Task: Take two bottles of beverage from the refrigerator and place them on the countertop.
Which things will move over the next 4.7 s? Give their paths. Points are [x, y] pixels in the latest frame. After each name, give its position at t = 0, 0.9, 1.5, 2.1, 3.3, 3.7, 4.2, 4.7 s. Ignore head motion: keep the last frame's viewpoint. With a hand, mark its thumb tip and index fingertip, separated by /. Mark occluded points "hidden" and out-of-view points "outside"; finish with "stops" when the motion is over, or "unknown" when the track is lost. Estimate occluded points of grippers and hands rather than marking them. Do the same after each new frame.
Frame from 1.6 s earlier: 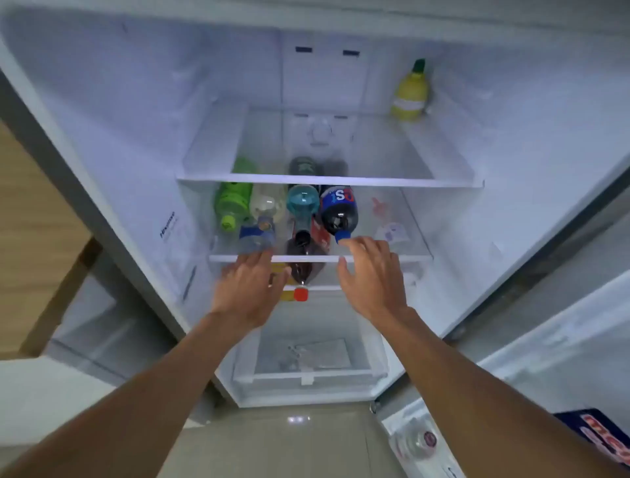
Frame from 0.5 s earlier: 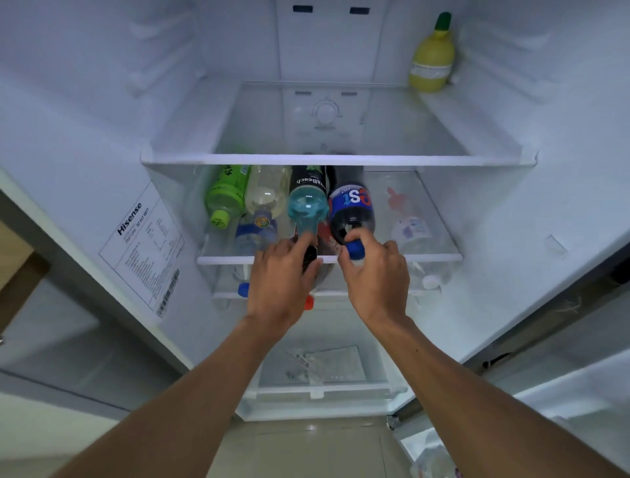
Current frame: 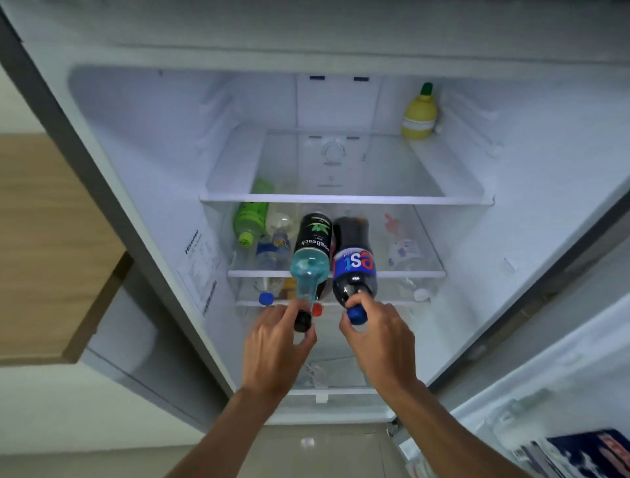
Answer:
black-capped bottle of turquoise drink: [311, 256] [280, 350] outside outside outside outside outside outside
cola bottle with blue label and cap: [354, 264] [371, 325] outside outside [10, 108] [14, 111] [24, 115] [34, 122]
left hand: [313, 329]/[309, 313] [295, 290]/[280, 276] outside unknown
right hand: [344, 317]/[351, 306] [359, 248]/[375, 244] [68, 363]/[137, 340] unknown

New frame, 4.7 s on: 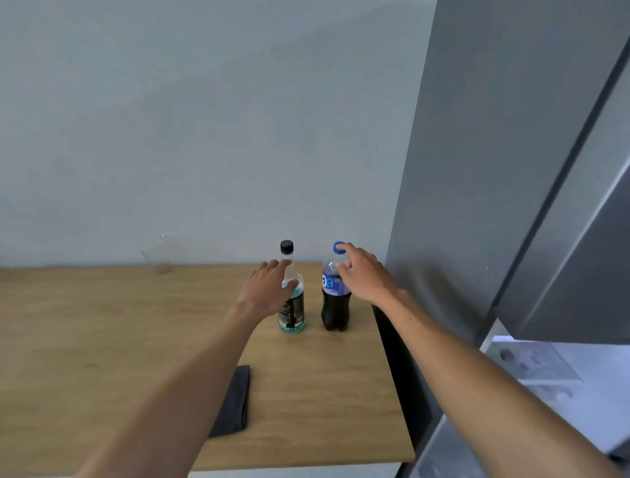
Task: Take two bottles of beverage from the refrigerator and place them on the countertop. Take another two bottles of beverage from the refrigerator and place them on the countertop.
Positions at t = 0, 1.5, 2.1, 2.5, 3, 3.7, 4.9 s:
green tea bottle: [436, 337] [436, 337] [438, 332] [444, 336] [472, 364] [530, 434] [317, 425]
clear bottle of pale yellow drink: [593, 371] [593, 371] [527, 351] [519, 351] [539, 373] outside [399, 434]
left hand: [296, 278]/[288, 257] [492, 389]/[477, 376] [452, 357]/[443, 346] [458, 361]/[450, 352] [495, 405]/[486, 390] [545, 420]/[528, 402] [328, 386]/[315, 367]
right hand: [343, 263]/[338, 248] [555, 398]/[549, 387] [496, 354]/[510, 343] [490, 361]/[498, 349] [513, 396]/[513, 383] [573, 395]/[568, 388] [387, 368]/[391, 358]

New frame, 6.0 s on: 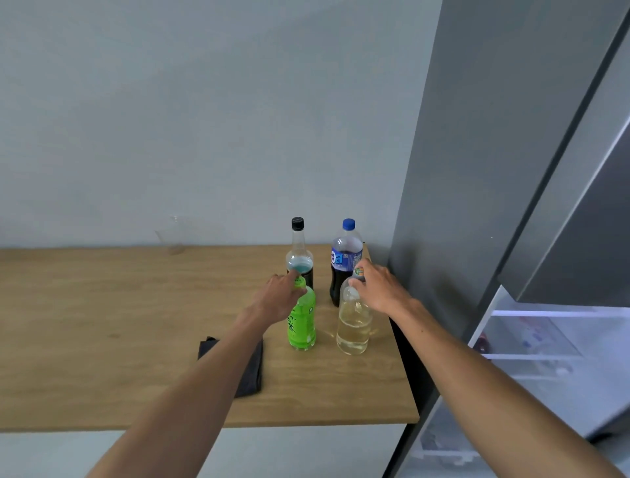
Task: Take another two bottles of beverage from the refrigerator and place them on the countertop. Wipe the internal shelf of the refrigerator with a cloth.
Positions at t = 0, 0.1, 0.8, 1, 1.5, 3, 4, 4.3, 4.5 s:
dark gray cloth: [244, 367] [244, 367] [244, 367] [244, 367] [226, 362] outside [549, 351] [524, 344] [531, 344]
left hand: [303, 286]/[296, 277] [302, 287]/[295, 276] [209, 364]/[209, 349] [202, 395]/[203, 378] [195, 388]/[199, 385] [608, 447]/[617, 455] [536, 331]/[537, 332] [520, 315]/[518, 315] [496, 324]/[486, 316]
right hand: [352, 278]/[359, 269] [353, 279]/[359, 267] [265, 349]/[264, 338] [252, 383]/[250, 364] [250, 380]/[251, 378] outside [588, 340]/[582, 338] [550, 334]/[548, 322] [523, 341]/[531, 329]

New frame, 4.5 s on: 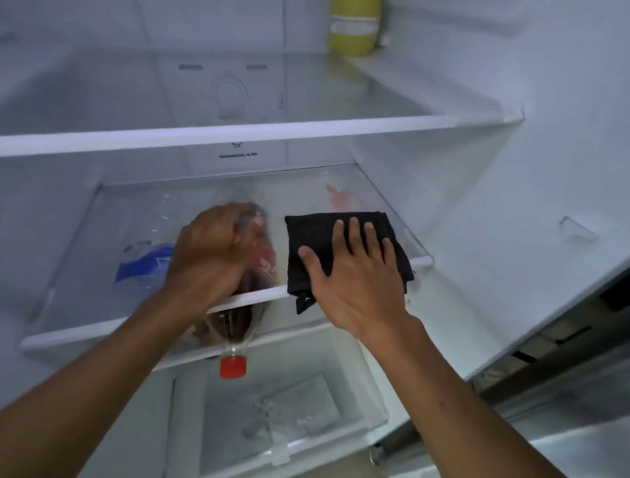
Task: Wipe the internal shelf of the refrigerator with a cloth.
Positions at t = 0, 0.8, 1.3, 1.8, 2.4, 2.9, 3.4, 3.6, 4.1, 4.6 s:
dark gray cloth: [340, 251] [319, 185] [244, 204] [344, 187] [287, 174] [257, 180] [288, 175] [223, 180] [333, 172] [179, 199]
left hand: [255, 220]/[249, 209] [200, 234]/[180, 205] [176, 215]/[157, 192] [174, 292]/[150, 246] [162, 245]/[143, 217] [166, 246]/[140, 220] [172, 244]/[145, 226] [156, 284]/[148, 246] [155, 284]/[146, 249] [145, 270]/[144, 258]
right hand: [308, 250]/[340, 221] [300, 174]/[306, 158] [203, 214]/[206, 185] [352, 198]/[344, 185] [261, 182]/[273, 173] [268, 176]/[250, 169] [292, 182]/[280, 167] [212, 196]/[202, 179] [318, 189]/[312, 165] [181, 210]/[164, 192]

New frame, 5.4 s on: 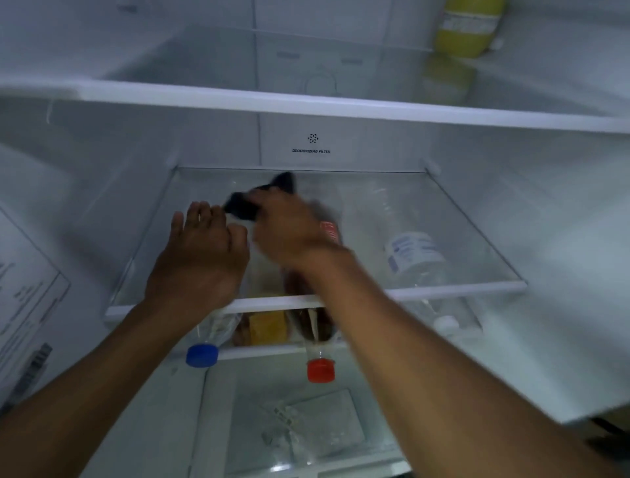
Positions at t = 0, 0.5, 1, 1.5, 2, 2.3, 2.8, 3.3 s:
dark gray cloth: [261, 197] [444, 222] [261, 221] [444, 237] [302, 196] [429, 219] [393, 179] [314, 185]
left hand: [220, 244]/[220, 223] [221, 249]/[214, 250] [209, 252]/[200, 229] [216, 252]/[203, 229] [214, 243]/[204, 222] [238, 241]/[215, 213] [241, 225]/[223, 194] [229, 252]/[214, 250]
right hand: [265, 222]/[251, 204] [454, 244]/[423, 216] [254, 249]/[246, 216] [439, 269]/[428, 236] [309, 224]/[296, 187] [437, 246]/[426, 215] [386, 193]/[375, 179] [331, 205]/[312, 181]

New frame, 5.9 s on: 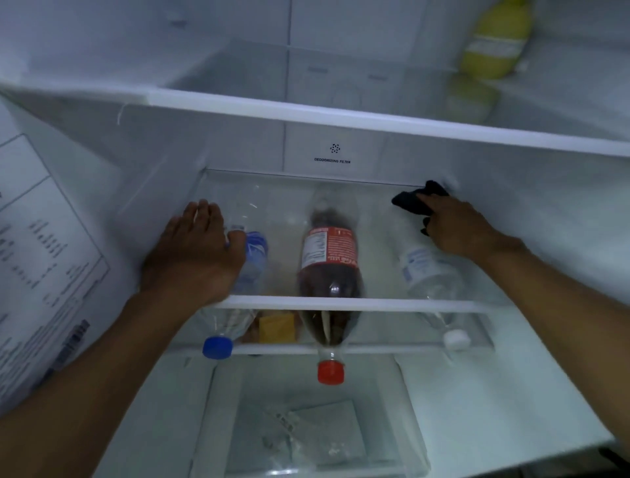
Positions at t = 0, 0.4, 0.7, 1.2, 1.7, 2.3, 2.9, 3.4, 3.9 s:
dark gray cloth: [421, 202] [421, 224] [267, 210] [457, 235] [281, 244] [445, 231] [350, 203] [370, 262] [389, 265]
left hand: [233, 233]/[210, 209] [234, 232]/[211, 211] [233, 227]/[212, 216] [227, 231]/[212, 226] [212, 250]/[205, 240] [276, 253]/[255, 222] [269, 256]/[255, 218] [275, 249]/[259, 219] [361, 280]/[364, 264]
right hand: [424, 221]/[410, 189] [436, 241]/[410, 220] [267, 237]/[247, 213] [472, 260]/[455, 228] [280, 286]/[267, 250] [451, 253]/[441, 222] [365, 218]/[341, 197] [389, 277]/[369, 240] [408, 319]/[405, 289]

